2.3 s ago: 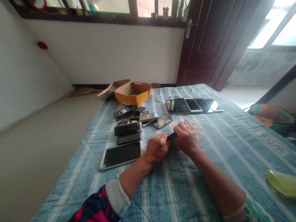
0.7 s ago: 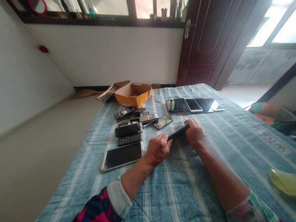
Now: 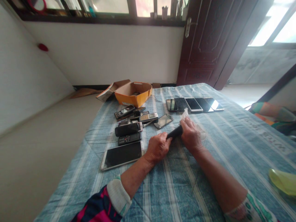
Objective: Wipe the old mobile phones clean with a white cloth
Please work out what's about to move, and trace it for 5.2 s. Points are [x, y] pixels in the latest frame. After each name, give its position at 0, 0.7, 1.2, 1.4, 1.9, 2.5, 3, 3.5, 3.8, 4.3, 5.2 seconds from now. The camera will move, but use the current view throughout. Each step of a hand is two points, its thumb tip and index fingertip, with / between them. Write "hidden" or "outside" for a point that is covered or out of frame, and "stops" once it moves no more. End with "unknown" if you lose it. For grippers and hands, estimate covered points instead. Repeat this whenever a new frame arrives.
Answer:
white cloth: [194, 125] [182, 128] [187, 127] [187, 127] [171, 123] [168, 123] [171, 122] [174, 132] [172, 131] [176, 132] [171, 133]
right hand: [184, 127]/[179, 124] [173, 133]/[168, 127] [174, 133]/[171, 124] [176, 133]/[171, 124] [173, 133]/[167, 130] [172, 134]/[165, 131] [174, 134]/[167, 129] [174, 130]/[172, 129] [173, 134]/[169, 130] [177, 130]/[174, 126] [173, 133]/[170, 130]

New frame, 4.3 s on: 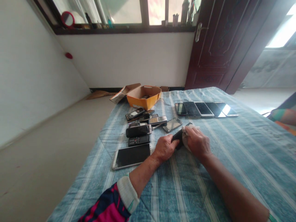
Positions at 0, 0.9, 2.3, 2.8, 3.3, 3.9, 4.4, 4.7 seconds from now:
white cloth: [186, 136] [180, 136] [181, 142] [180, 142] [188, 141] [189, 141] [187, 142] [183, 147]
right hand: [187, 133]/[184, 130] [183, 136]/[179, 133] [184, 135]/[181, 139] [183, 136]/[179, 137] [191, 130]/[188, 130] [192, 129]/[189, 128] [191, 133]/[188, 128] [185, 135]/[182, 132]

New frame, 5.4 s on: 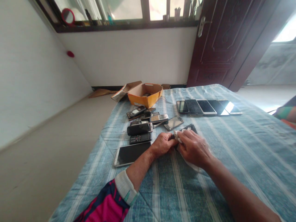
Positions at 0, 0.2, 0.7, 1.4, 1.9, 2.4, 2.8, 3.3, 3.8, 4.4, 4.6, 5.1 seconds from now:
white cloth: [188, 159] [189, 157] [180, 136] [189, 152] [188, 153] [189, 153] [187, 160] [187, 156] [189, 152] [185, 157] [191, 150] [185, 157]
left hand: [179, 142]/[175, 145] [179, 142]/[175, 145] [179, 141]/[176, 143] [179, 141]/[176, 145] [179, 142]/[176, 145] [180, 141]/[176, 145] [182, 146]/[177, 145] [179, 148]/[177, 145] stops
right hand: [181, 142]/[177, 137] [184, 137]/[180, 135] [182, 138]/[179, 138] [187, 134]/[184, 134] [186, 133]/[183, 134] [189, 132]/[187, 134] [181, 139]/[176, 137] [184, 136]/[180, 134] [190, 131]/[186, 130] [183, 136]/[178, 133] [191, 130]/[188, 129] [184, 135]/[180, 132]

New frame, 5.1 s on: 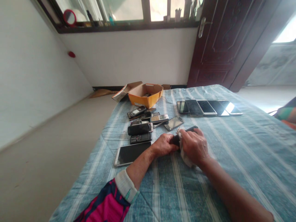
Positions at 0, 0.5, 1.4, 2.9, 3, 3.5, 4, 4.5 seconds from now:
black smartphone: [182, 137] [183, 135] [184, 140] [184, 141] [184, 141] [185, 143] [180, 145] [186, 143]
white cloth: [185, 157] [183, 157] [192, 150] [186, 157] [186, 157] [182, 157] [193, 157] [188, 159]
left hand: [178, 150]/[176, 146] [178, 151]/[176, 147] [179, 152]/[178, 149] [175, 145]/[174, 146] stops
right hand: [184, 135]/[180, 132] [183, 136]/[179, 133] [193, 130]/[192, 127] [181, 140]/[176, 139] [181, 140]/[175, 140] [175, 141]/[170, 142] [186, 142]/[182, 142] [178, 140]/[176, 144]

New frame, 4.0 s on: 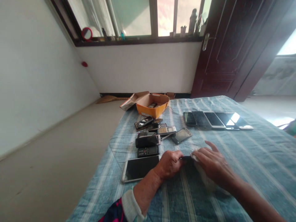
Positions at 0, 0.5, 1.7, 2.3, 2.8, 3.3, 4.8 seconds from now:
black smartphone: [191, 160] [197, 158] [196, 159] [197, 159] [197, 157] [190, 158] [197, 156]
white cloth: [206, 176] [201, 178] [224, 177] [222, 178] [201, 178] [207, 177] [200, 178]
right hand: [198, 158]/[193, 157] [189, 156]/[187, 160] [216, 159]/[210, 156] [211, 159]/[205, 157] [186, 157]/[188, 162] [194, 156]/[196, 160] [185, 156]/[189, 161]

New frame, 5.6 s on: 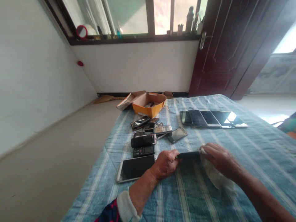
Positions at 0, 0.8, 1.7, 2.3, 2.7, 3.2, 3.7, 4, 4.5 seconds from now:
white cloth: [214, 175] [215, 173] [211, 173] [205, 175] [220, 173] [221, 176] [208, 175] [207, 178] [207, 174]
left hand: [180, 161]/[179, 162] [186, 155]/[182, 158] [185, 154]/[181, 158] [185, 153]/[181, 158] [185, 153]/[181, 158] [185, 153]/[181, 158] [186, 155]/[182, 159] stops
right hand: [203, 154]/[202, 155] [205, 154]/[204, 156] [201, 154]/[202, 157] [194, 152]/[192, 154] [206, 151]/[209, 154] [205, 151]/[207, 154] [195, 156]/[196, 156] [194, 160]/[195, 156] [200, 155]/[197, 154]

